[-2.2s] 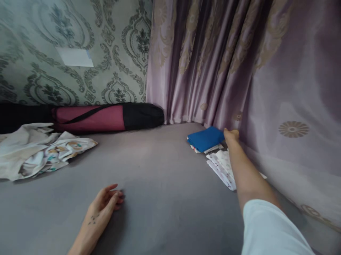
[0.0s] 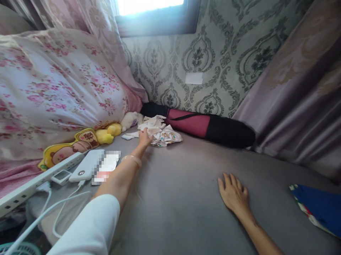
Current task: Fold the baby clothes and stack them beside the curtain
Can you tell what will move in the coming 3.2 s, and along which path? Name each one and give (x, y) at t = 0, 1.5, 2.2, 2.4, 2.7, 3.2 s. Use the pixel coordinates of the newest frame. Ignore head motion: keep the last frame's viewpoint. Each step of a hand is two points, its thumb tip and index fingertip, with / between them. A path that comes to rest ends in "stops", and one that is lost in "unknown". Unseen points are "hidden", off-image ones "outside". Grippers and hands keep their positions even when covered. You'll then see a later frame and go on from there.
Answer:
white baby garment: (150, 127) (176, 147) (177, 157) (181, 169) (190, 190) (212, 196)
left hand: (152, 137)/(147, 129) (167, 126)/(165, 121) (187, 172)/(178, 160) (176, 174)/(175, 159) (177, 175)/(186, 161) (191, 179)/(189, 183)
right hand: (220, 181)/(224, 175) (216, 173)/(212, 167) (193, 195)/(188, 188) (201, 222)/(196, 226) (221, 239)/(220, 246) (252, 197)/(240, 184)

